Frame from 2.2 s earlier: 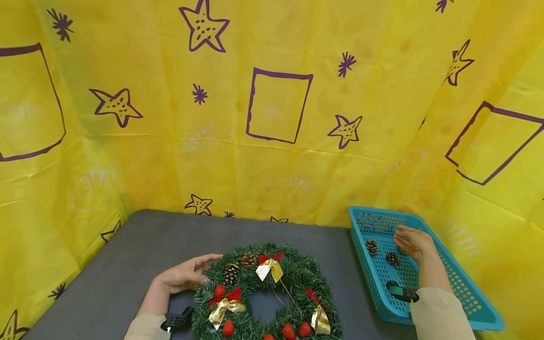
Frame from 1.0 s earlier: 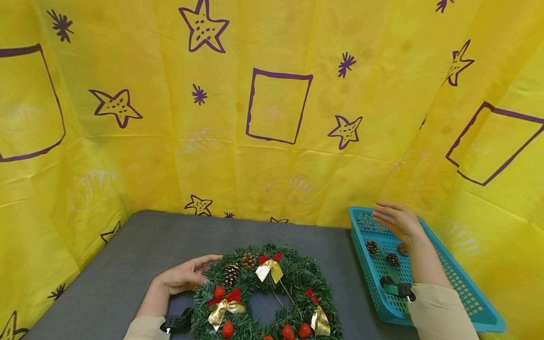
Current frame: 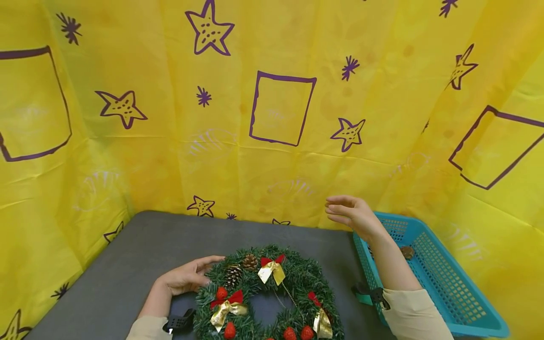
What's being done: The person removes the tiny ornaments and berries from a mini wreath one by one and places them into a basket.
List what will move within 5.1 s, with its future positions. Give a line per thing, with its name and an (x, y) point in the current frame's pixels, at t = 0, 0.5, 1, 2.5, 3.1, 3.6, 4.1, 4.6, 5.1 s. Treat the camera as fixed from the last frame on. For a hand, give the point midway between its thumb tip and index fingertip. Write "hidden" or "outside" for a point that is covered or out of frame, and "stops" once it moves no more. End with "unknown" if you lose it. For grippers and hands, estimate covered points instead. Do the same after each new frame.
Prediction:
small brown pine cone: (251, 262) (251, 262) (251, 262) (251, 262) (250, 262) (250, 262) (250, 260) (251, 257) (257, 249)
right hand: (327, 204) (299, 206) (269, 215) (244, 256) (245, 263) (246, 262) (246, 258) (247, 252) (253, 243)

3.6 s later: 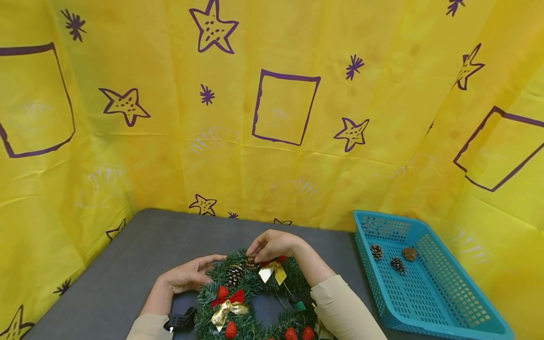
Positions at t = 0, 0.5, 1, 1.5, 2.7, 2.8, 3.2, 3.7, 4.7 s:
small brown pine cone: (252, 262) (252, 260) (253, 256) (259, 248) (283, 233) (285, 233) (296, 230) (310, 226) (342, 227)
right hand: (248, 261) (247, 257) (248, 251) (255, 243) (280, 229) (283, 229) (295, 226) (311, 222) (342, 223)

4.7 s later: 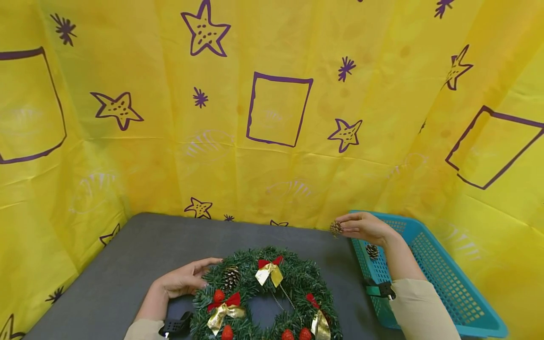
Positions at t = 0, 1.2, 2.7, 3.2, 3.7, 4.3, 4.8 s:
small brown pine cone: (337, 228) (363, 233) (382, 260) stops
right hand: (337, 224) (367, 229) unknown

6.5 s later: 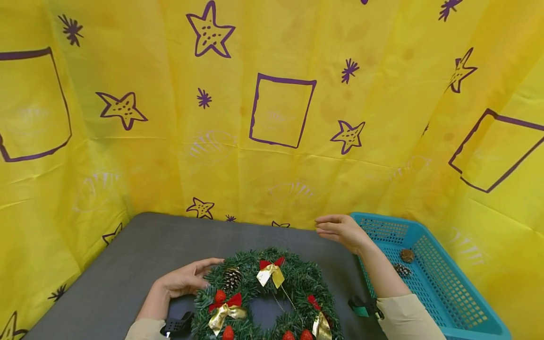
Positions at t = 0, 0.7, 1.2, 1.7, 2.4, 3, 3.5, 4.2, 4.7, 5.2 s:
right hand: (315, 225) (289, 229) (268, 237) (251, 242) (235, 257) (232, 270) (232, 274) (233, 273) (232, 270) (235, 261)

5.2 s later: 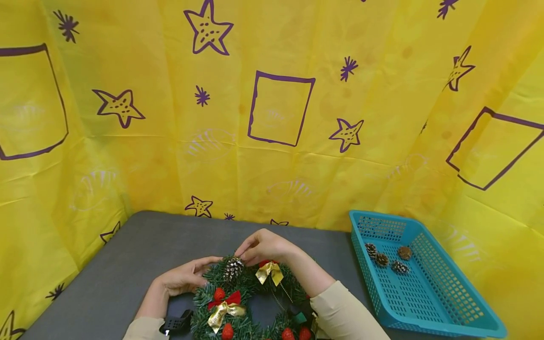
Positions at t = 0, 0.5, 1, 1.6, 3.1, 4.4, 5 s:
white-tipped pine cone: (233, 269) (240, 257) (254, 244) (271, 234) (332, 218) (375, 231) (383, 242)
right hand: (234, 260) (243, 249) (256, 238) (275, 229) (338, 217) (383, 232) unknown

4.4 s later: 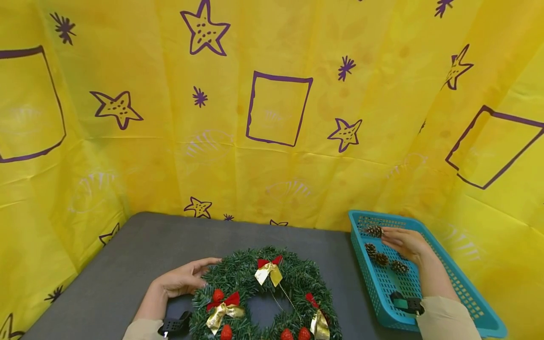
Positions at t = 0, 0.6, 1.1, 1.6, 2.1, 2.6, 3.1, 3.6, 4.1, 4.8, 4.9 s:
white-tipped pine cone: (374, 230) (382, 242) (390, 253) stops

